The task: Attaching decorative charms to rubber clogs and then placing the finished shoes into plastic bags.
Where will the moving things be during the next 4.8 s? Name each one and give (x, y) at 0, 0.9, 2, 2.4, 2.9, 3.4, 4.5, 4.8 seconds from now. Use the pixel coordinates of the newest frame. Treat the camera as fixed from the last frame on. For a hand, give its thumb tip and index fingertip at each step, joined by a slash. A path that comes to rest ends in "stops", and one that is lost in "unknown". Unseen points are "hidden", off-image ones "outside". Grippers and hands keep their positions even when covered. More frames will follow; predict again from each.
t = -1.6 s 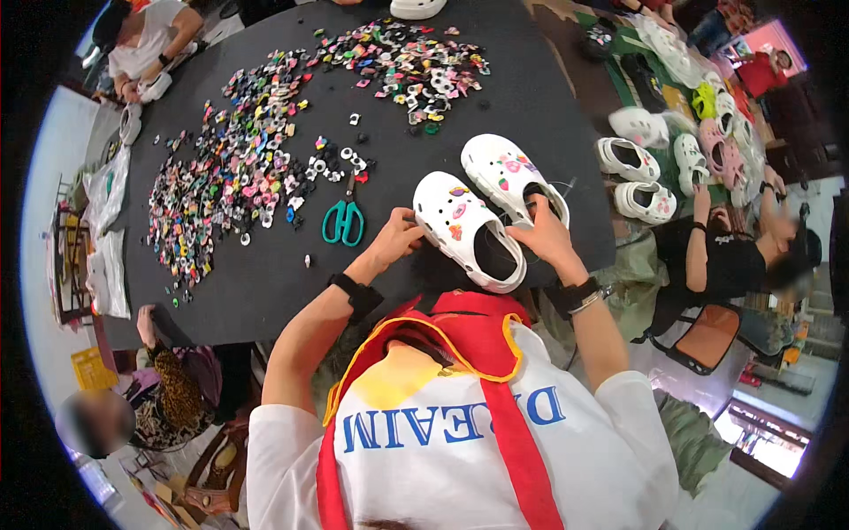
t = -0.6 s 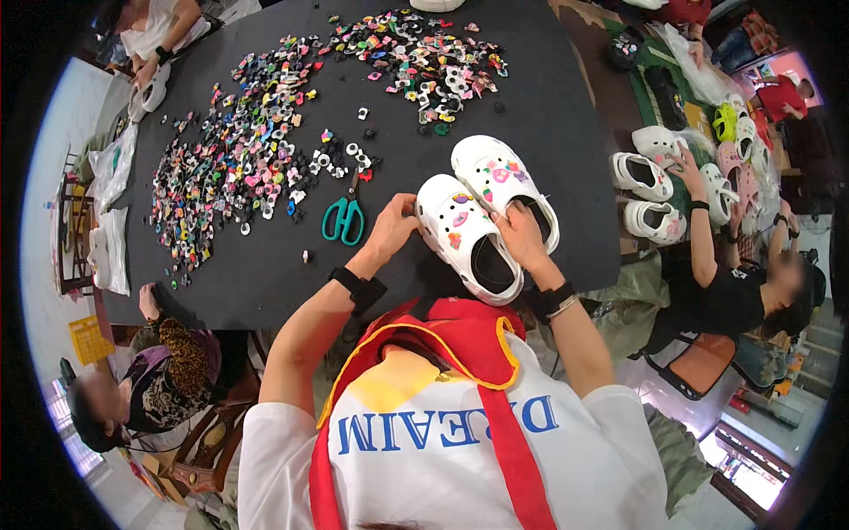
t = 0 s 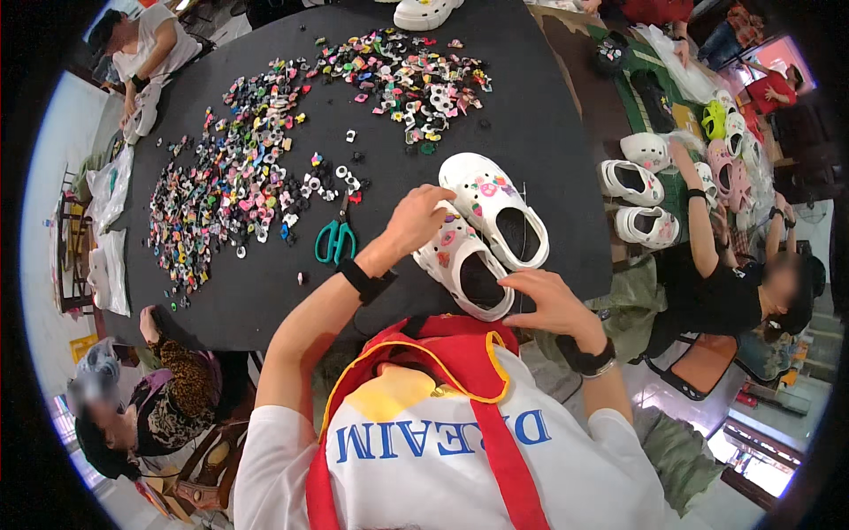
white clog with charms: (494, 209) (490, 207) (504, 204) (495, 206) (494, 193) (489, 198) (494, 188) (498, 206)
left hand: (444, 211)/(450, 196) (464, 224)/(475, 208) (496, 216)/(501, 203) (473, 203)/(472, 195) (427, 205)/(428, 195) (434, 212)/(431, 203) (457, 229)/(463, 201) (436, 216)/(441, 200)
right hand: (512, 320)/(505, 282) (511, 197)/(500, 194) (478, 226)/(470, 223) (478, 221)/(472, 217) (511, 195)/(492, 196) (477, 204)/(473, 204) (467, 210)/(464, 210) (461, 214)/(463, 213)

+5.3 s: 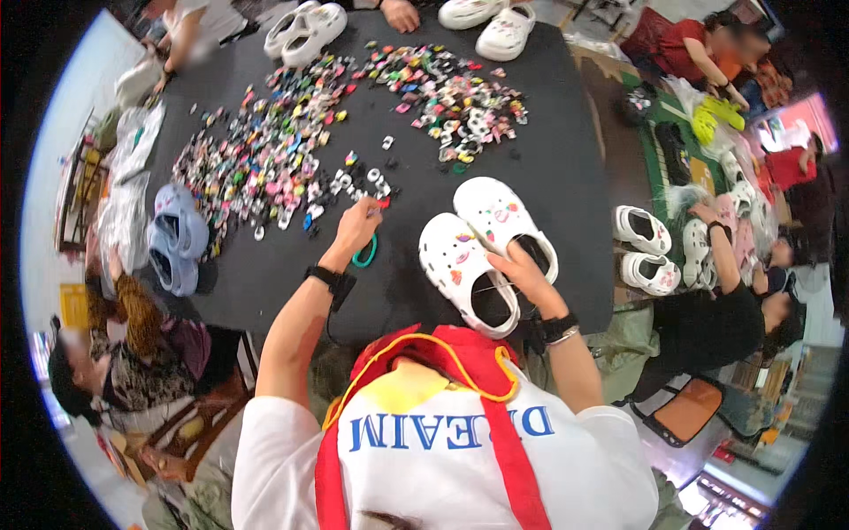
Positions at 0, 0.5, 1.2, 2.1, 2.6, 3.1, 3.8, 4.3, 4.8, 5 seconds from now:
white clog with charms: (467, 274) (470, 272) (538, 209) (639, 192) (637, 191) (631, 183) stops
white clog with charms: (505, 228) (504, 226) (575, 224) (660, 167) (657, 149) (640, 141) stops
left hand: (379, 214)/(377, 206) (404, 223)/(407, 212) (434, 252)/(436, 237) (377, 292)/(374, 284) (374, 283)/(368, 272) (377, 259)/(374, 244) (313, 252)/(318, 243) (279, 250)/(279, 237) (317, 242)/(316, 226) (360, 246)/(365, 229)
right hand: (490, 257)/(490, 237) (506, 255)/(505, 244) (571, 219)/(575, 208) (653, 187)/(656, 189) (663, 172)/(659, 174) (526, 193)/(516, 190) (424, 197)/(422, 191) (428, 228)/(426, 224) (399, 254)/(397, 247) (472, 252)/(470, 247)

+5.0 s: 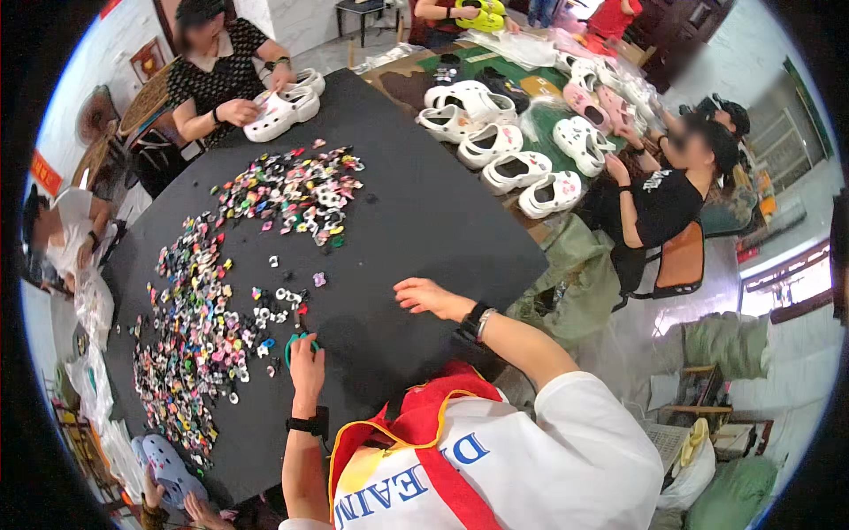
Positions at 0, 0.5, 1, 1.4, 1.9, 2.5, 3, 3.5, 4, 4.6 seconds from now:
green woven sack: (373, 472) (373, 472) (373, 472) (373, 472) (373, 472) (373, 472) (371, 484) (363, 494) (373, 476) (372, 471)
pair of white clogs in a plastic bag: hidden hidden hidden hidden hidden hidden hidden hidden (375, 478) (391, 484)
left hand: (315, 351)/(309, 336) (351, 364)/(346, 350) (376, 398)/(367, 383) (402, 488)/(391, 484) (447, 482)/(442, 479) (403, 484)/(395, 482) (374, 504)/(363, 506) outside (419, 486)/(414, 484) (407, 496)/(404, 495)
right hand: (399, 293)/(395, 291) (488, 282)/(482, 282) (470, 307)/(467, 312) (423, 349)/(419, 351) (364, 417)/(364, 416) (383, 467)/(385, 465) (386, 476)/(385, 470) (344, 474)/(321, 453) (343, 478)/(327, 465) (397, 478)/(389, 470)

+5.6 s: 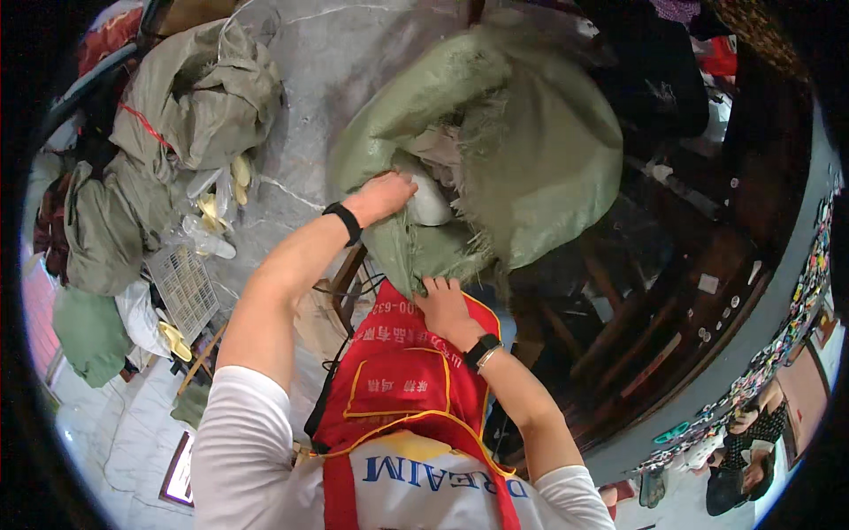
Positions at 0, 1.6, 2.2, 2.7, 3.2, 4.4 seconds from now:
green woven sack: (478, 159) hidden hidden (630, 361) (630, 361) (534, 152)
pair of white clogs in a plastic bag: (427, 193) (668, 461) (706, 465) (722, 404) (711, 411) (711, 411)
left hand: (401, 198)/(404, 194) (597, 494)/(664, 433) (696, 520)/(754, 481) (612, 435)/(631, 437) (504, 251)/(509, 246) (523, 154)/(513, 142)
right hand: (426, 305)/(416, 292) (600, 487)/(648, 440) (669, 465)/(678, 432) (648, 440)/(657, 408) (630, 430)/(621, 422) (442, 262)/(448, 249)

